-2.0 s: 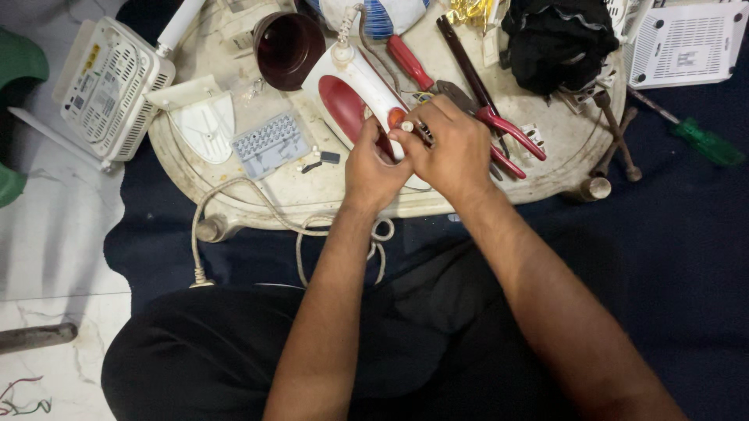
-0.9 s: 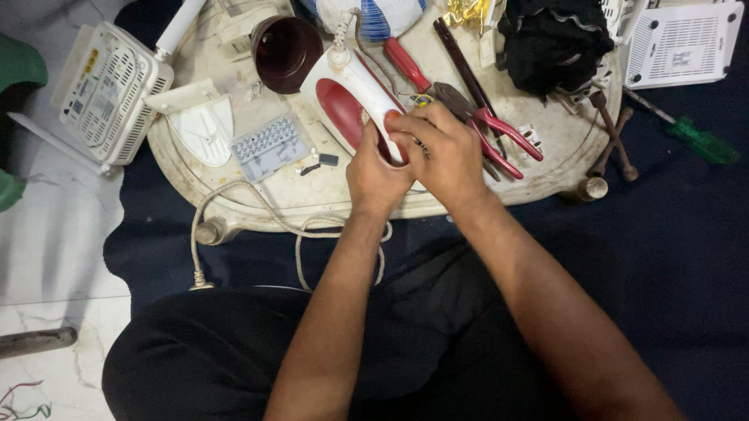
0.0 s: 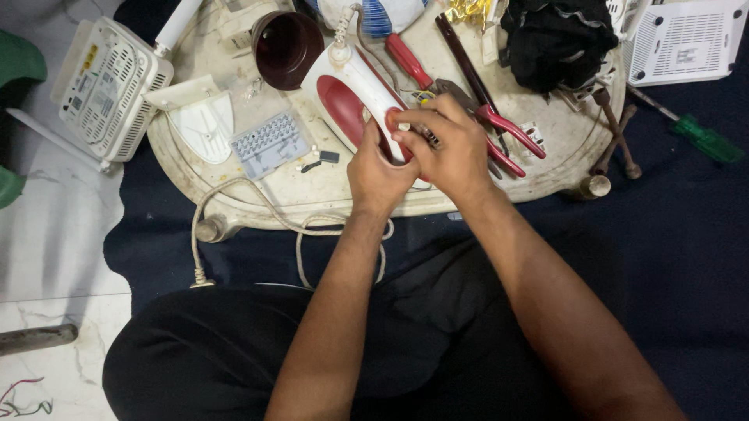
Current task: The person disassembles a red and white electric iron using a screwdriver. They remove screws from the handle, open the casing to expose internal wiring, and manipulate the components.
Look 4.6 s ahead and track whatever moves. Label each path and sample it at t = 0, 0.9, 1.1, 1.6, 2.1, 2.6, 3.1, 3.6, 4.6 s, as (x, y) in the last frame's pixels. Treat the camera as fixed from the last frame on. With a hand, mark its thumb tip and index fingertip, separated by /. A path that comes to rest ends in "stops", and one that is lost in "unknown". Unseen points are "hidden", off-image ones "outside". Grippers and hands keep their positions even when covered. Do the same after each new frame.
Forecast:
red and white electric iron: (358, 104) (361, 104) (359, 104) (360, 105) (356, 104) (365, 105) (387, 97) (381, 117) (403, 145)
left hand: (421, 147)/(390, 115) (426, 150)/(392, 121) (426, 148)/(391, 113) (426, 149)/(391, 119) (424, 147)/(388, 108) (355, 154)/(330, 138) (377, 131)/(363, 116) (368, 130)/(323, 108) (399, 136)/(337, 92)
right hand: (396, 136)/(398, 113) (389, 134)/(405, 116) (397, 135)/(398, 111) (389, 134)/(414, 120) (392, 134)/(415, 106) (392, 136)/(414, 109) (442, 111)/(436, 112) (437, 116)/(430, 125) (465, 93)/(435, 93)

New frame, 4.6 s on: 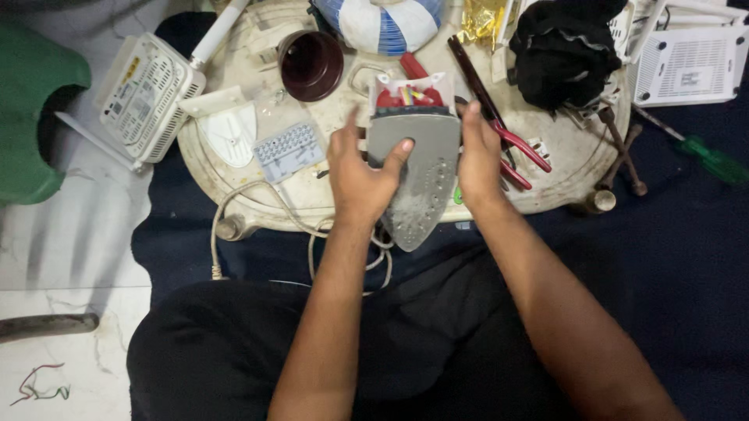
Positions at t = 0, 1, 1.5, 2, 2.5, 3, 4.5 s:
red and white electric iron: (413, 154) (418, 166) (396, 175) (412, 188) (433, 191) (448, 183) (408, 192)
left hand: (410, 145)/(353, 103) (414, 166)/(387, 117) (374, 163)/(380, 144) (387, 160)/(392, 144) (376, 167)/(380, 153) (391, 215)/(385, 165) (357, 154)/(358, 151)
right hand: (474, 107)/(445, 107) (484, 109)/(436, 130) (442, 144)/(457, 123) (456, 101)/(436, 108) (476, 122)/(463, 113) (516, 96)/(496, 111) (471, 147)/(488, 129)

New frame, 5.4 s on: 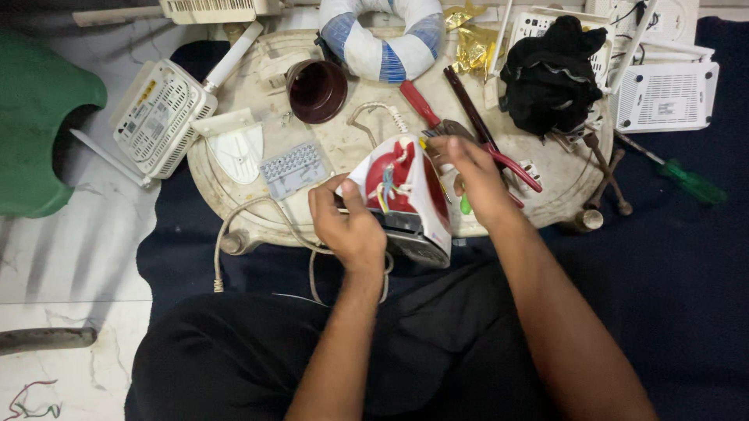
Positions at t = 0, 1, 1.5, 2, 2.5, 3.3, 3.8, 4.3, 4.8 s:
red and white electric iron: (404, 201) (490, 204) (477, 212) (479, 215) (476, 214) (430, 216) (435, 221) (463, 241) (462, 230)
white plastic iron back cover: (233, 145) (233, 145) (233, 145) (233, 145) (233, 145) (246, 122) (268, 105) (470, 233) (470, 238)
beige power cord: (317, 248) (317, 248) (341, 245) (360, 194) (333, 186) (354, 181) stops
left hand: (347, 182)/(347, 180) (451, 216)/(442, 179) (398, 259)/(370, 227) (377, 177)/(368, 162) (353, 196)/(330, 174) (244, 140)/(232, 101) (260, 111)/(259, 93) (472, 257)/(496, 238) (467, 271)/(492, 255)
right hand: (456, 143)/(436, 146) (491, 140)/(456, 145) (487, 145)/(452, 154) (486, 149)/(452, 156) (485, 148)/(454, 149) (440, 163)/(423, 157) (444, 164)/(425, 161) (464, 161)/(444, 159) (494, 142)/(456, 142)

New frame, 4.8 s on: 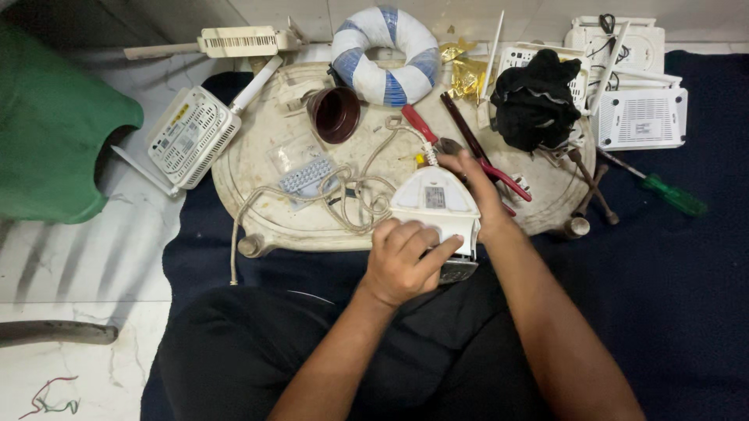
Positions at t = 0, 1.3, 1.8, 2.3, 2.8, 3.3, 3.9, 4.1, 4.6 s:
red and white electric iron: (441, 234) (434, 233) (453, 226) (448, 222) (450, 222) (448, 212) (446, 211) (448, 211) (447, 217)
white plastic iron back cover: (434, 210) (435, 216) (482, 208) (474, 205) (476, 196) (504, 173) (501, 167) (501, 166) (466, 181)
left hand: (441, 257)/(459, 239) (402, 222)/(402, 200) (458, 265)/(423, 196) (452, 244)/(418, 183) (452, 236)/(420, 174) (449, 229)/(416, 170) (448, 225)/(414, 167) stops
right hand: (464, 156)/(435, 159) (455, 182)/(454, 168) (499, 169)/(484, 167) (505, 169)/(495, 164) (508, 164)/(503, 156) (510, 144)/(495, 143) (511, 142)/(499, 147) (506, 140)/(491, 140) (493, 144)/(492, 142)

